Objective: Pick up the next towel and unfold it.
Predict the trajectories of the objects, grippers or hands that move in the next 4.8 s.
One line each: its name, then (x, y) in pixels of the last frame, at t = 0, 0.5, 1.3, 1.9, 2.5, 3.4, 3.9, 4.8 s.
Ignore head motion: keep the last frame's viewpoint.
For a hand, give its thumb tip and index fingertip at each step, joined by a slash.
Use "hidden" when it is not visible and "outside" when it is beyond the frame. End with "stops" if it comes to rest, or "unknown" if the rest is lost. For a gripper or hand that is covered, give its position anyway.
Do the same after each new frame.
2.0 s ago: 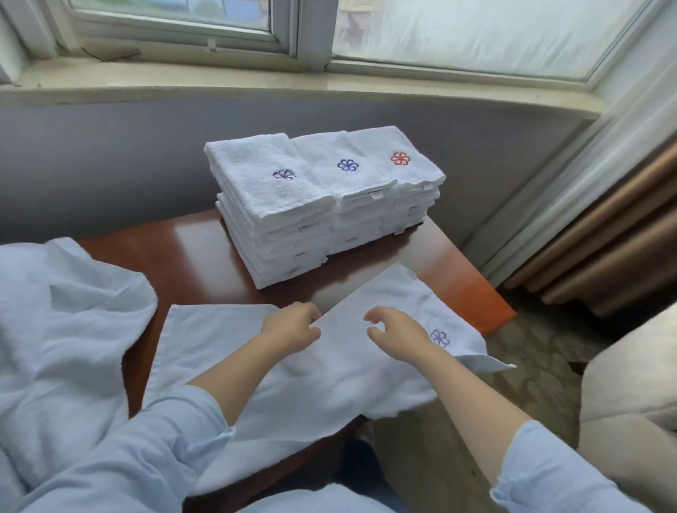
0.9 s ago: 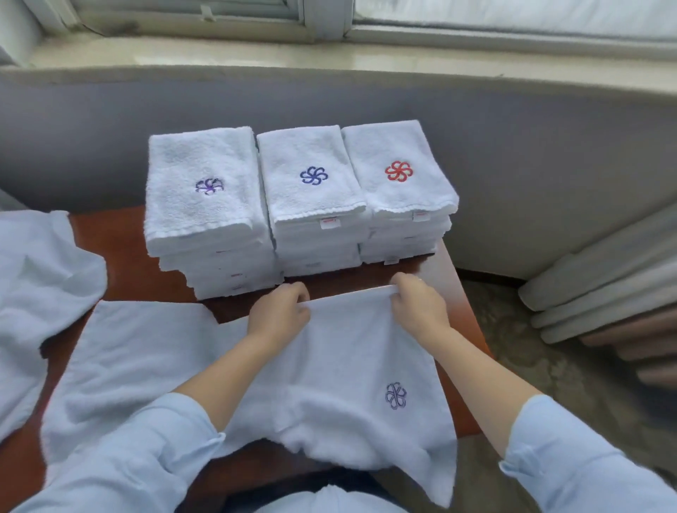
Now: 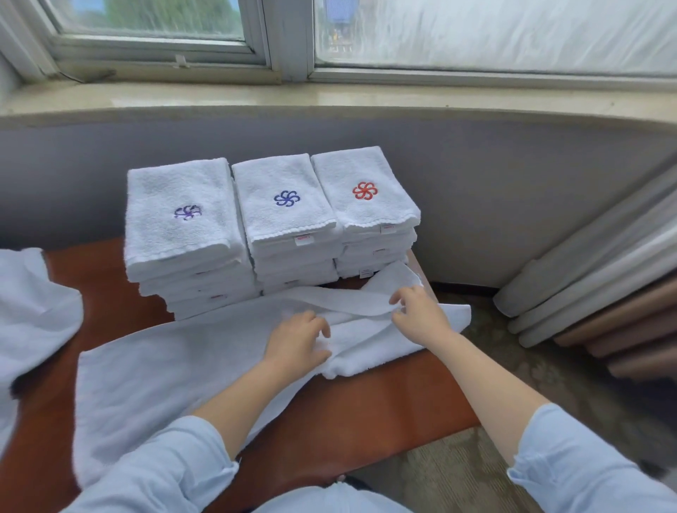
white towel with purple flower: (249, 349) (243, 360) (271, 376) (286, 409) (305, 392) (334, 372) (333, 393) (334, 400)
left hand: (328, 349)/(325, 332) (321, 361)/(324, 362) (334, 379)/(333, 380) (326, 387)/(336, 366) (324, 324)/(346, 306) (329, 264)/(327, 263) (353, 319)/(348, 315) (331, 352)/(329, 333)
right hand: (397, 311)/(391, 303) (377, 350)/(362, 332) (391, 378)/(383, 361) (403, 417)/(402, 390) (413, 345)/(397, 323) (434, 233)/(411, 234) (446, 282)/(430, 286) (378, 328)/(363, 321)

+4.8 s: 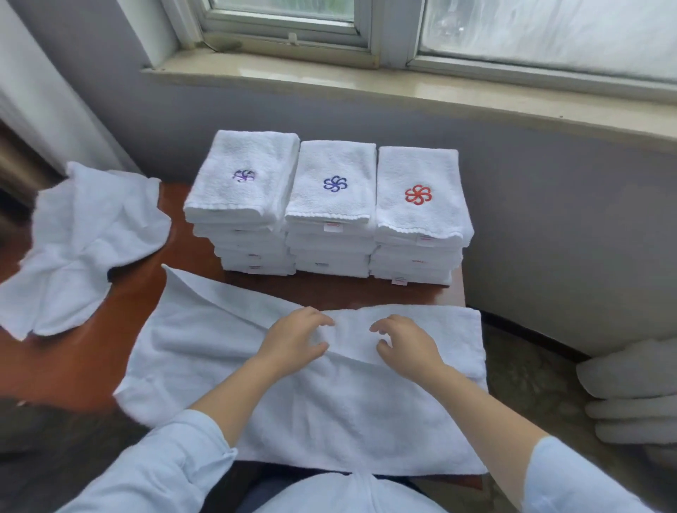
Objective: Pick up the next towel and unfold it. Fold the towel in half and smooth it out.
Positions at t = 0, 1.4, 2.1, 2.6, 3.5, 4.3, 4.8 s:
white towel with purple flower: (312, 386) (267, 353) (259, 351) (262, 361) (248, 386) (247, 354) (269, 339)
left hand: (326, 342)/(332, 323) (163, 305)/(155, 304) (152, 283)/(154, 275) (156, 316)/(153, 299) (84, 378)/(83, 377) (91, 326)/(90, 327) (127, 307)/(128, 303)
right hand: (382, 338)/(371, 326) (198, 279)/(199, 278) (180, 306)/(176, 304) (206, 328)/(203, 314) (160, 444)/(179, 414) (234, 340)/(233, 341) (257, 315)/(254, 309)

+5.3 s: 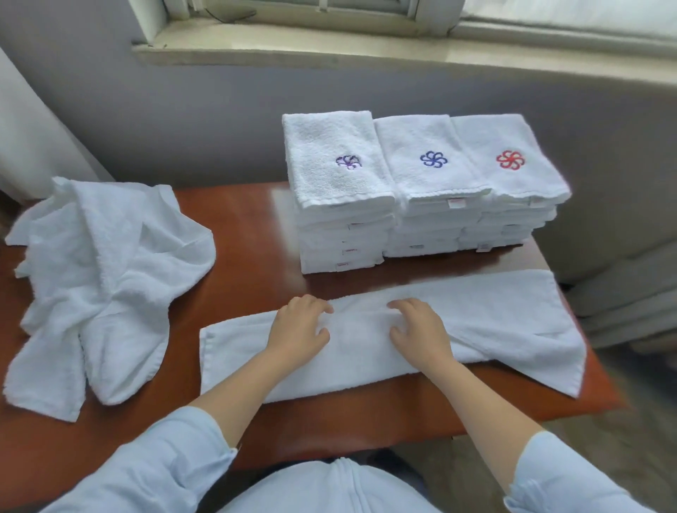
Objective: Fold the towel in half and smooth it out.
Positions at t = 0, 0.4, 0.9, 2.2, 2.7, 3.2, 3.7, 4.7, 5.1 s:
white towel with purple flower: (391, 338) (384, 332) (404, 334) (413, 333) (419, 326) (406, 334) (397, 334) (439, 330) (463, 320)
left hand: (324, 324)/(331, 307) (433, 340)/(447, 329) (471, 347)/(476, 331) (454, 327)/(450, 305) (326, 361)/(310, 332) (229, 364)/(225, 348) (228, 348)/(200, 316) (367, 286)/(361, 288) (418, 287)/(420, 277)
right hand: (395, 328)/(390, 306) (495, 355)/(494, 339) (563, 368)/(543, 356) (517, 313)/(498, 301) (392, 331)/(367, 315) (297, 356)/(302, 320) (292, 361)/(298, 321) (354, 320)/(342, 313) (444, 330)/(431, 309)

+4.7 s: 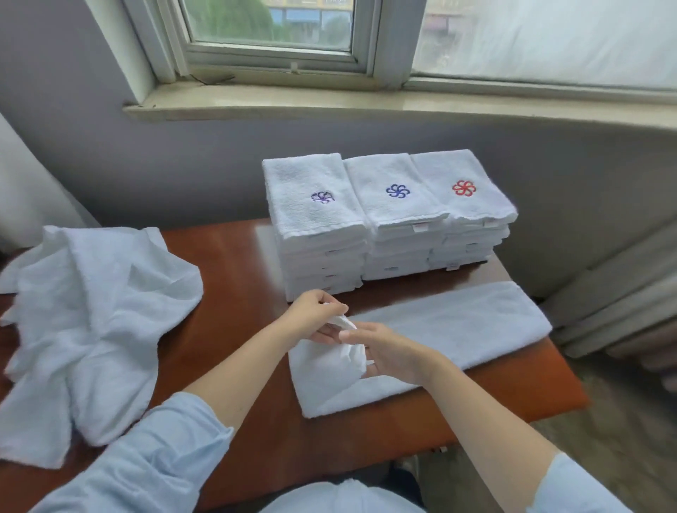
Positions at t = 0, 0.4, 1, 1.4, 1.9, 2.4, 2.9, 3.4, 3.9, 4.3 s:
white towel with purple flower: (413, 341) (437, 332) (439, 337) (441, 335) (437, 336) (437, 335) (465, 337) (470, 338) (440, 334) (386, 343)
left hand: (346, 306)/(341, 309) (393, 304)/(395, 295) (393, 347)/(384, 317) (404, 347)/(384, 308) (409, 368)/(399, 313) (436, 335)/(409, 299) (511, 295)/(503, 276) (516, 293)/(515, 290) (497, 275)/(504, 273) (403, 282)/(419, 281)
right hand: (334, 336)/(324, 332) (420, 343)/(407, 324) (422, 327)/(423, 320) (416, 309)/(417, 313) (419, 353)/(411, 325) (473, 326)/(465, 311) (537, 323)/(545, 309) (537, 329)/(539, 308) (522, 312)/(528, 309) (429, 325)/(437, 316)

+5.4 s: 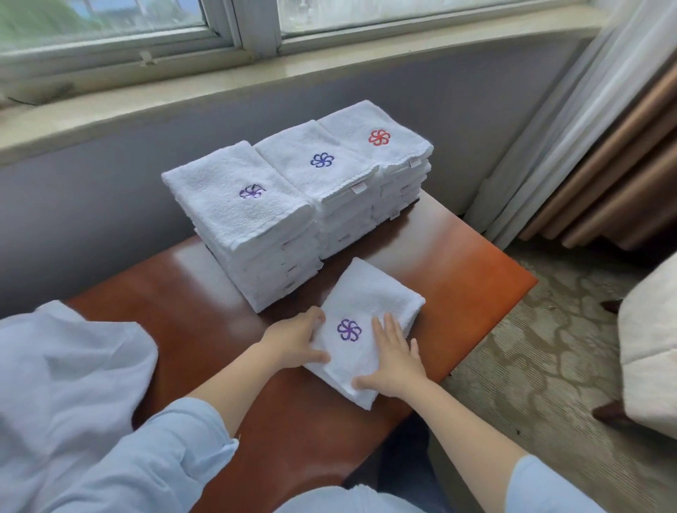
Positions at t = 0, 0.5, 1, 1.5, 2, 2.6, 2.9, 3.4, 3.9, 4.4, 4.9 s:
white towel with purple flower: (363, 330) (371, 348) (379, 362) (395, 307) (377, 171) (305, 142) (303, 162) (304, 153) (299, 143) stops
left hand: (328, 357)/(324, 321) (342, 380)/(347, 343) (348, 384)/(361, 353) (370, 339)/(382, 289) (365, 199)/(356, 133) (307, 163)/(281, 117) (312, 176)/(279, 146) (315, 172)/(292, 150) (318, 210)/(256, 162) (209, 347)/(84, 326) (44, 445)/outside
right hand: (354, 380)/(376, 314) (382, 375)/(384, 333) (399, 387)/(412, 340) (431, 337)/(437, 278) (436, 186)/(420, 124) (359, 130)/(327, 98) (351, 149)/(322, 130) (358, 160)/(335, 133) (343, 207)/(296, 145) (248, 304)/(161, 247) (78, 379)/outside

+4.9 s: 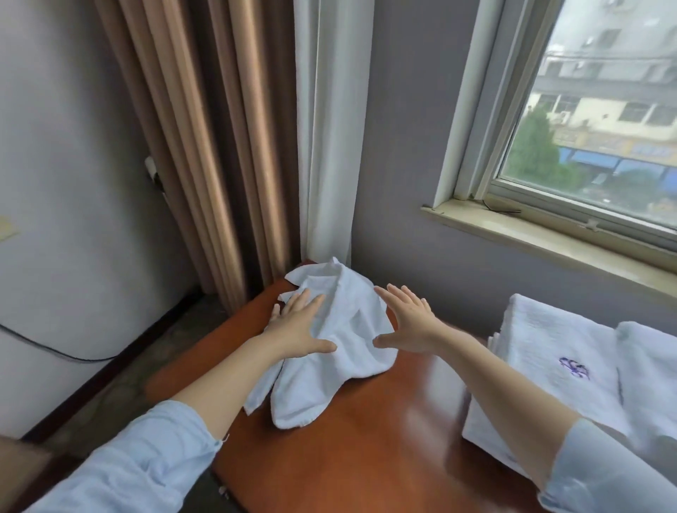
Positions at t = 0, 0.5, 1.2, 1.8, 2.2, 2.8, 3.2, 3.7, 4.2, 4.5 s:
white towel with red flower: (333, 317) (333, 317) (332, 302) (314, 246) (352, 287) (478, 479) (470, 486) outside outside outside
left hand: (337, 346)/(320, 291) (331, 325)/(328, 290) (329, 310)/(329, 308) (302, 190)/(301, 191) (330, 186)/(327, 188) (470, 331)/(464, 321) (451, 347)/(408, 359) (364, 479)/(344, 486) (440, 497)/(452, 485) (446, 497)/(465, 470)
right hand: (373, 340)/(375, 284) (348, 306)/(346, 270) (367, 290)/(359, 286) (360, 209)/(365, 202) (399, 218)/(409, 225) (610, 404)/(655, 448) (541, 444)/(630, 512) outside outside outside

